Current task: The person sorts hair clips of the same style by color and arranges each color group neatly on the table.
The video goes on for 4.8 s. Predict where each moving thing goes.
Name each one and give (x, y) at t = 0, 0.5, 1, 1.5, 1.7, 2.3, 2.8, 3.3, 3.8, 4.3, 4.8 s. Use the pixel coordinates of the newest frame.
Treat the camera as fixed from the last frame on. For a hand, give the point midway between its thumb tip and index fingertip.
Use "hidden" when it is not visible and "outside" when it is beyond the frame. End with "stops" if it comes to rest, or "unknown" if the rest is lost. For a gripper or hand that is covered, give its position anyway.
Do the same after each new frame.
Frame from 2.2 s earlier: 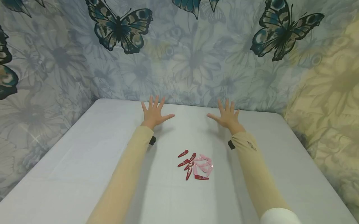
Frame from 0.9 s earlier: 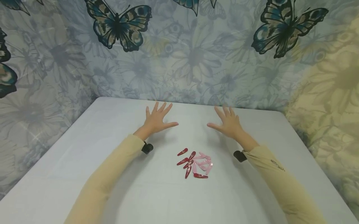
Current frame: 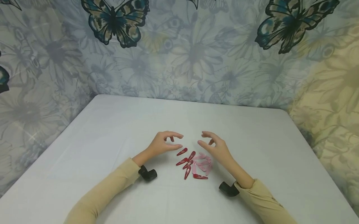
red snap hair clip: (182, 152) (182, 152) (185, 151) (184, 150) (184, 150) (180, 152) (178, 152) (174, 150) (153, 137) (141, 126) (137, 121)
left hand: (186, 142) (190, 148) (191, 150) (190, 151) (189, 151) (187, 149) (186, 150) (182, 148) (159, 134) (146, 123) (141, 118)
right hand: (206, 138) (197, 148) (193, 157) (192, 160) (191, 160) stops

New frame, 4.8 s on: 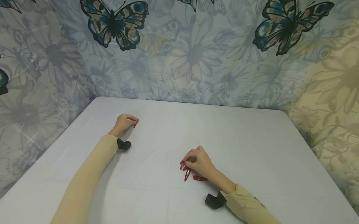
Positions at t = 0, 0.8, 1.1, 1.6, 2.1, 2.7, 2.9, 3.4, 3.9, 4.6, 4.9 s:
red snap hair clip: (182, 164) (182, 165) (182, 165) (181, 165) (182, 160) (176, 147) (172, 141) (161, 126) (152, 123) (144, 123) (143, 124)
right hand: (189, 163) (188, 164) (188, 164) (188, 162) (188, 156) (182, 145) (177, 139) (167, 125) (159, 121) (148, 121) (149, 122)

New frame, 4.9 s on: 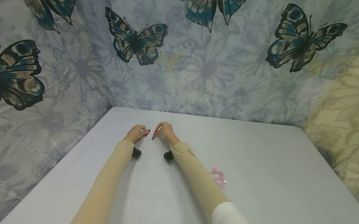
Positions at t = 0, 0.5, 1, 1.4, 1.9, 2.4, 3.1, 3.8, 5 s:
right hand: (161, 132) (161, 132) (159, 132) (161, 131) (165, 130) (179, 136) (203, 159) (204, 171) (205, 162)

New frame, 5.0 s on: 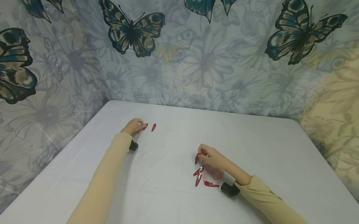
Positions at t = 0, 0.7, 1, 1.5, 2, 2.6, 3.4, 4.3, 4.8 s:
red snap hair clip: (197, 159) (195, 150) (191, 147) (183, 136) (178, 132) (168, 127) (161, 127) stops
right hand: (204, 156) (199, 146) (196, 143) (187, 135) (183, 131) (171, 126) (167, 125) stops

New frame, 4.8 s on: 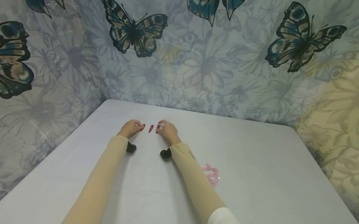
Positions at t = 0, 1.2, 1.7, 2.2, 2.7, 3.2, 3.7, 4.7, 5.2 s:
red snap hair clip: (196, 175) (196, 175) (196, 175) (196, 175) (196, 175) (196, 175) (196, 174) (197, 169) (199, 162)
right hand: (162, 127) (169, 125) (179, 122) (186, 127) (198, 142) (204, 166) (204, 174) (202, 167) (205, 159)

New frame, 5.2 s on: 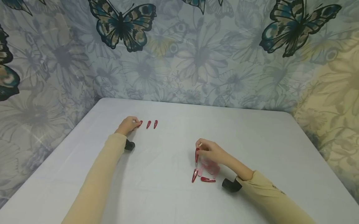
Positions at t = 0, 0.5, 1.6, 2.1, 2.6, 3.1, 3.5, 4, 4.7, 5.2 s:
red snap hair clip: (197, 155) (192, 143) (172, 123) (170, 123) (166, 124) (163, 124) stops
right hand: (202, 152) (197, 139) (176, 121) (175, 121) (170, 122) (169, 122) stops

